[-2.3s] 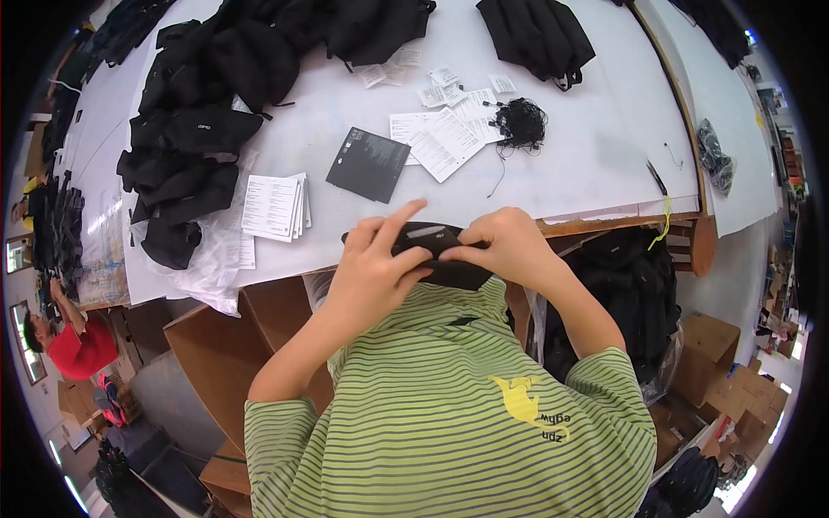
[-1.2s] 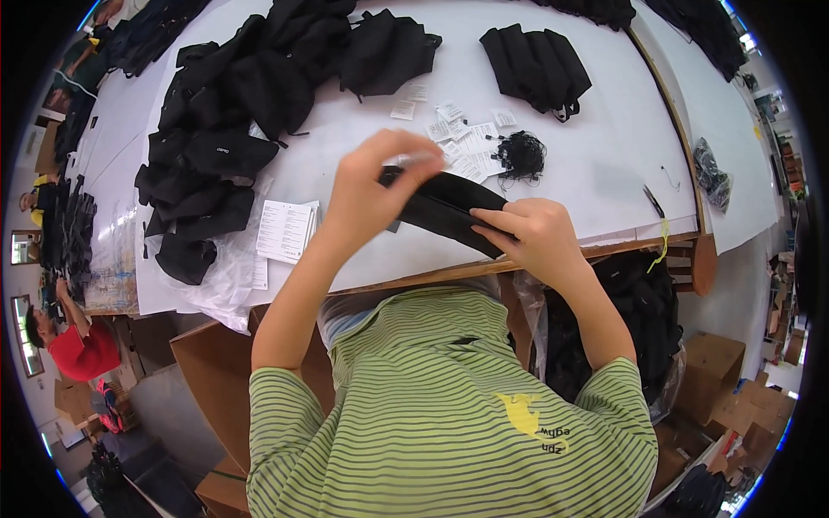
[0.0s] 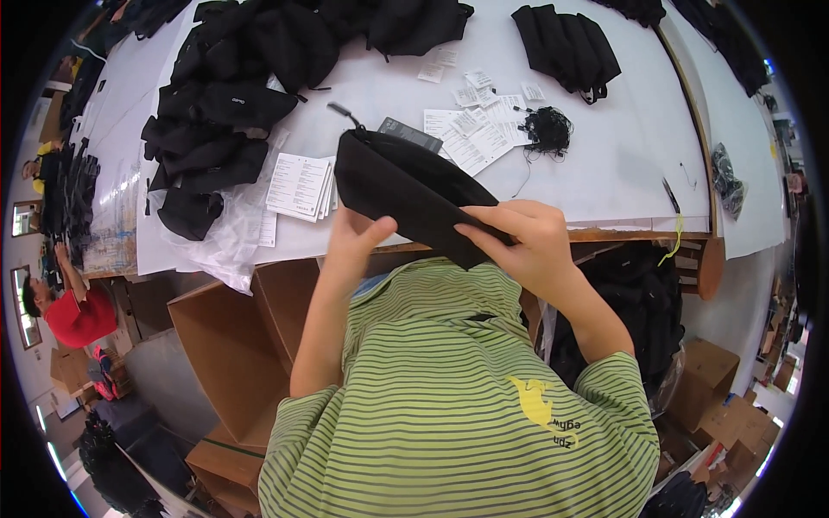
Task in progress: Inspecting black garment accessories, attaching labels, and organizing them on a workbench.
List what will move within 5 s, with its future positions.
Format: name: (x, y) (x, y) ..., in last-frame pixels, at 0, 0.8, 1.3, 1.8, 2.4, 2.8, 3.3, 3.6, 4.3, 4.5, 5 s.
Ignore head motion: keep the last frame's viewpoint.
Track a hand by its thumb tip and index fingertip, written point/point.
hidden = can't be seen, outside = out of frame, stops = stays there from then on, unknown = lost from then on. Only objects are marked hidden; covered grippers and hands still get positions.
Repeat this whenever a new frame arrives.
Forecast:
black zippered pouch: (412, 194) (451, 232) (426, 215) (385, 196) (380, 189) (372, 191) (385, 198) (363, 196) (350, 196) (345, 196) (343, 196)
left hand: (391, 215)/(375, 175) (462, 234)/(455, 203) (430, 200)/(436, 189) (376, 174)/(392, 165) (374, 168)/(381, 150) (354, 159)/(375, 168) (365, 169)/(387, 175) (349, 160)/(361, 181) (335, 165)/(346, 188) (329, 168)/(341, 193) (331, 171)/(342, 192)
right hand: (467, 227)/(467, 209) (492, 163)/(480, 137) (469, 199)/(477, 191) (438, 275)/(445, 267) (432, 264)/(445, 252) (430, 277)/(439, 267) (425, 262)/(436, 252) (413, 280)/(425, 270) (396, 271)/(410, 263) (389, 268)/(400, 261) (384, 267)/(398, 259)

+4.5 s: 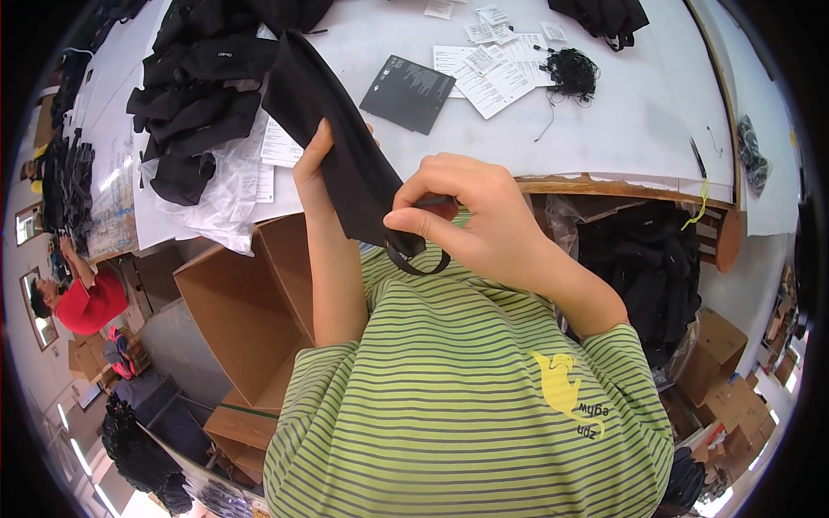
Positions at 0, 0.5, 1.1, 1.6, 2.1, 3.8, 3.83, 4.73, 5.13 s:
black zippered pouch: (339, 142) (339, 143) (324, 146) (314, 149) (365, 112) (458, 152) (459, 152) (455, 151) (454, 160)
left hand: (321, 113)/(337, 140) (323, 116)/(338, 139) (296, 120)/(316, 135) (285, 128)/(303, 140) (310, 115)/(334, 92) (387, 145)/(387, 128) (388, 145)/(388, 128) (383, 147)/(388, 137) (382, 146)/(385, 140)
right hand: (394, 224)/(408, 214) (389, 222)/(405, 213) (414, 232)/(443, 211) (420, 242)/(433, 234) (429, 200)/(409, 154) (516, 153)/(523, 137) (517, 151)/(524, 135) (520, 141)/(523, 126) (531, 126)/(525, 120)

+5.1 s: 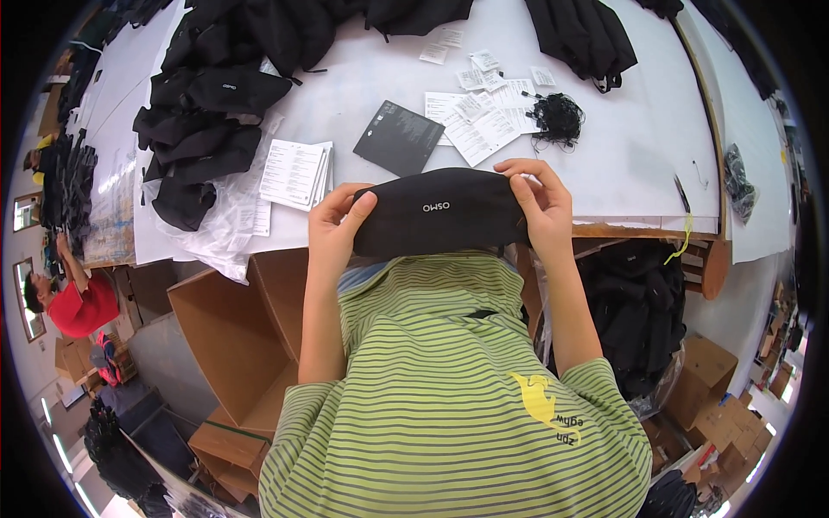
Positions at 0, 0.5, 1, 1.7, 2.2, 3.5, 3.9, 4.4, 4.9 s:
black zippered pouch: (438, 212) (421, 234) (568, 110) (670, 49) (623, 42) stops
black and white paired hang tags: hidden hidden hidden hidden hidden (342, 186) (376, 210) (379, 203) (403, 253)
black tag string: hidden hidden hidden hidden hidden hidden (404, 166) (406, 192) (413, 212)
left hand: (373, 195)/(376, 188) (385, 210)/(397, 204) unknown
right hand: (513, 180)/(507, 173) (509, 187)/(499, 192) (605, 149)/(586, 143) (670, 68)/(684, 69) (646, 68)/(665, 71) (460, 134)/(463, 132) (404, 176)/(408, 168) (411, 179)/(417, 170) (417, 214)/(423, 207)

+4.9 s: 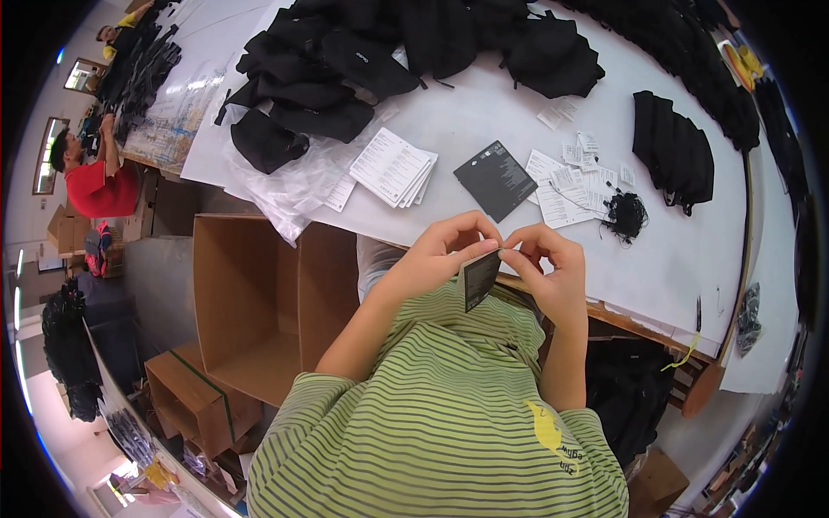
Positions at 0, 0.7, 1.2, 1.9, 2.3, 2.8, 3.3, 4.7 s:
black zippered pouch: (369, 65) (369, 65) (381, 65) (520, 180) (502, 189) (491, 194) stops
black and white paired hang tags: (479, 278) (485, 259) (477, 263) (560, 291) (540, 252) (505, 261) (509, 248) (514, 244)
black tag string: (503, 247) (495, 232) (497, 251) (578, 271) (520, 242) (486, 244) (513, 250) (503, 273)
left hand: (492, 244)/(493, 247) (476, 180)/(473, 173) (378, 53)/(349, 35) (545, 251)/(563, 234) (491, 251)/(489, 238) (471, 249)/(471, 240) (489, 259)/(487, 253) (500, 278)/(494, 274)
right hand: (506, 251)/(513, 247) (494, 256)/(495, 254) (507, 268)/(506, 265) (580, 290)/(580, 289) (527, 259)/(531, 256) (498, 259)/(501, 250) (529, 257)/(534, 239) (509, 270)/(513, 259)

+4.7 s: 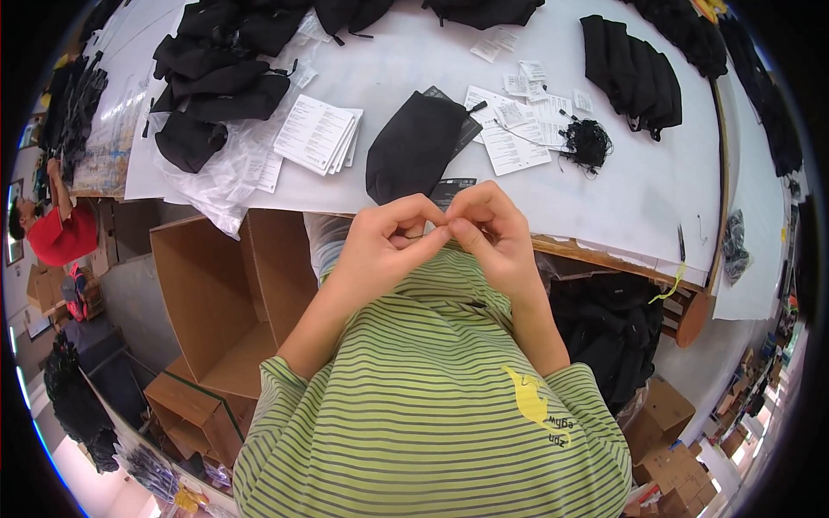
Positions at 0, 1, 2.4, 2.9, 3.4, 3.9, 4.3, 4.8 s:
black zippered pouch: (414, 149) (453, 161) (425, 190) (431, 164) (455, 250) (460, 263) (482, 265) (508, 263)
black and white paired hang tags: (453, 193) (551, 172) (480, 166) (584, 196) (571, 184) (528, 182) (537, 212) (498, 228)
black tag string: (447, 227) (550, 203) hidden (544, 150) hidden hidden hidden hidden
left hand: (445, 233)/(438, 230) (435, 150)/(459, 135) (420, 211)/(427, 198) (411, 183)/(405, 163) (437, 274)/(433, 253) (453, 289)/(448, 273) (449, 280)/(454, 266) (468, 261)/(482, 249)
right hand: (452, 223)/(456, 210) (580, 207)/(579, 194) (494, 187)/(501, 142) (581, 191)/(583, 175) (583, 179)/(571, 190) (544, 182)/(521, 198) (548, 215)/(555, 243) (512, 253)/(535, 264)

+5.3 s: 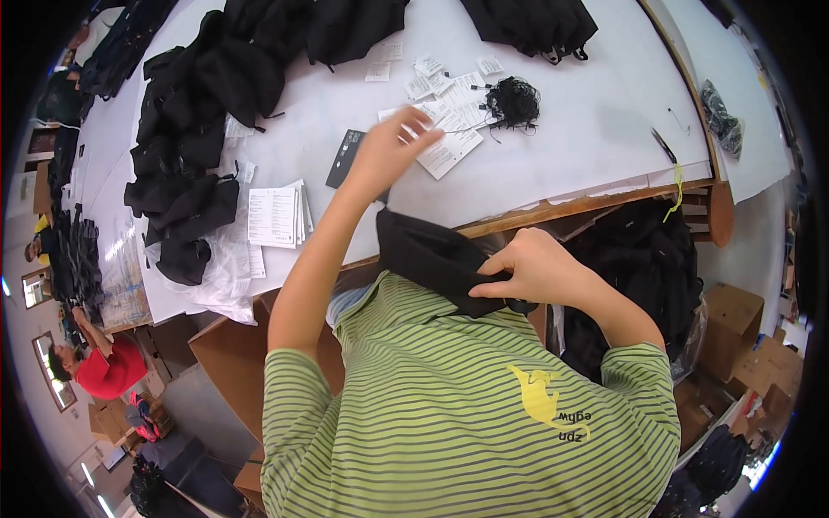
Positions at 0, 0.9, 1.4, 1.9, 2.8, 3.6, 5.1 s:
black zippered pouch: (440, 262) (371, 187) (407, 223) (374, 203) (380, 188) (569, 50) (588, 21)
white printed hang tag: hidden hidden hidden hidden hidden (269, 213) (315, 189)
left hand: (441, 146)/(431, 142) (364, 198)/(370, 175) (407, 237)/(407, 210) (367, 198)/(381, 187) (318, 204)/(314, 179) (284, 226)/(280, 212) (330, 187)/(296, 175)
right hand: (478, 295)/(488, 279) (418, 229)/(429, 217) (436, 143)/(413, 133) (405, 208)/(405, 196) (426, 210)/(429, 178) (597, 71)/(596, 63) (427, 141)/(433, 136)

